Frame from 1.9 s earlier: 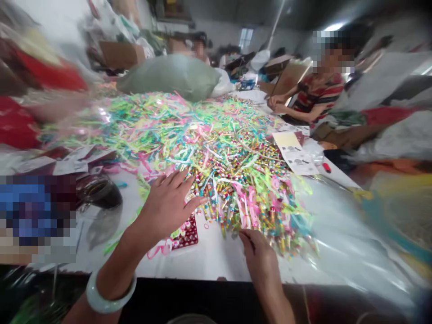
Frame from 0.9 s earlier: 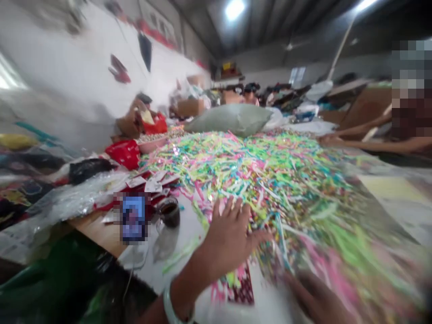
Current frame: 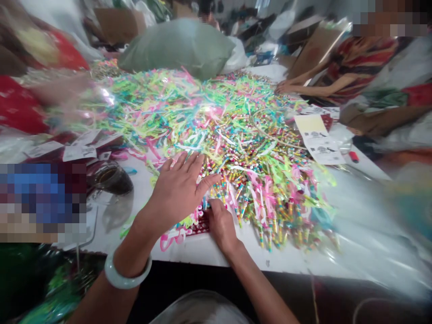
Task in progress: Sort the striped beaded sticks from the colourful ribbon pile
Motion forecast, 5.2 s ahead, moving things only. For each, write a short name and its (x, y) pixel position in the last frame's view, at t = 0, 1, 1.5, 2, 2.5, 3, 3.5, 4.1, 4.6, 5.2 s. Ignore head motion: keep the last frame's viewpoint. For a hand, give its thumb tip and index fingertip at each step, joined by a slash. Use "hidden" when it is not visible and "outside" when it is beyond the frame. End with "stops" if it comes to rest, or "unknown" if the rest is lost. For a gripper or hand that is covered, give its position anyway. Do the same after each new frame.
striped stick with pink ribbon: hidden hidden hidden hidden (260, 216) (261, 215) (263, 213) (214, 211) (196, 223) (189, 227)
left hand: (218, 179)/(204, 156) (221, 178)/(204, 158) (220, 180)/(206, 156) (208, 179)/(202, 164) (211, 178)/(202, 161) (218, 177)/(205, 157) (225, 186)/(210, 160) (224, 187)/(210, 168) (226, 189)/(211, 166) (227, 190)/(211, 169)

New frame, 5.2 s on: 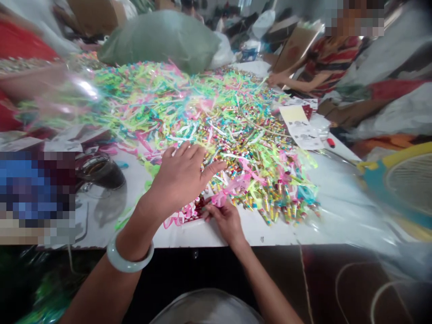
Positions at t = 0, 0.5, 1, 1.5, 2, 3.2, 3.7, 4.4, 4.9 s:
striped stick with pink ribbon: (219, 199) (212, 196) (194, 209) (190, 211) (190, 211) hidden hidden hidden hidden
striped stick with green ribbon: hidden hidden hidden (232, 198) (202, 205) (198, 205) (198, 205) hidden hidden
striped stick with pink ribbon: hidden hidden hidden hidden hidden (247, 183) (218, 184) hidden hidden
right hand: (210, 202)/(209, 204) (203, 206)/(200, 207) (199, 207)/(200, 209) (229, 200)/(230, 203) (206, 213)/(201, 212) (248, 191)/(251, 191) (212, 195)/(212, 197) (227, 197)/(224, 191) (272, 178)/(274, 174)

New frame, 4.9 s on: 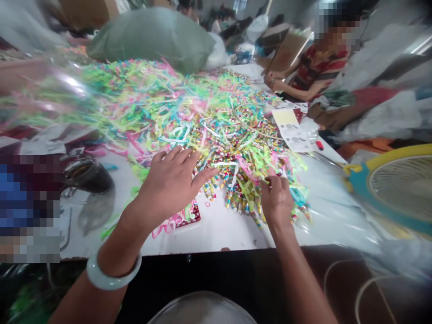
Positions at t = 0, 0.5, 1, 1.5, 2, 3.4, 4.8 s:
striped stick with yellow-green ribbon: (265, 177) (251, 186) (201, 200) (190, 212) (186, 214) hidden hidden
left hand: (213, 172)/(198, 158) (214, 171)/(199, 158) (214, 172)/(199, 159) (216, 175)/(201, 157) (216, 175)/(201, 156) (213, 174)/(200, 159) (169, 173)/(174, 168)
right hand: (262, 181)/(264, 177) (246, 186)/(251, 189) (200, 206)/(201, 208) (197, 213)/(195, 208) (220, 204)/(216, 199) (200, 211)/(204, 212) (228, 227)/(220, 221)

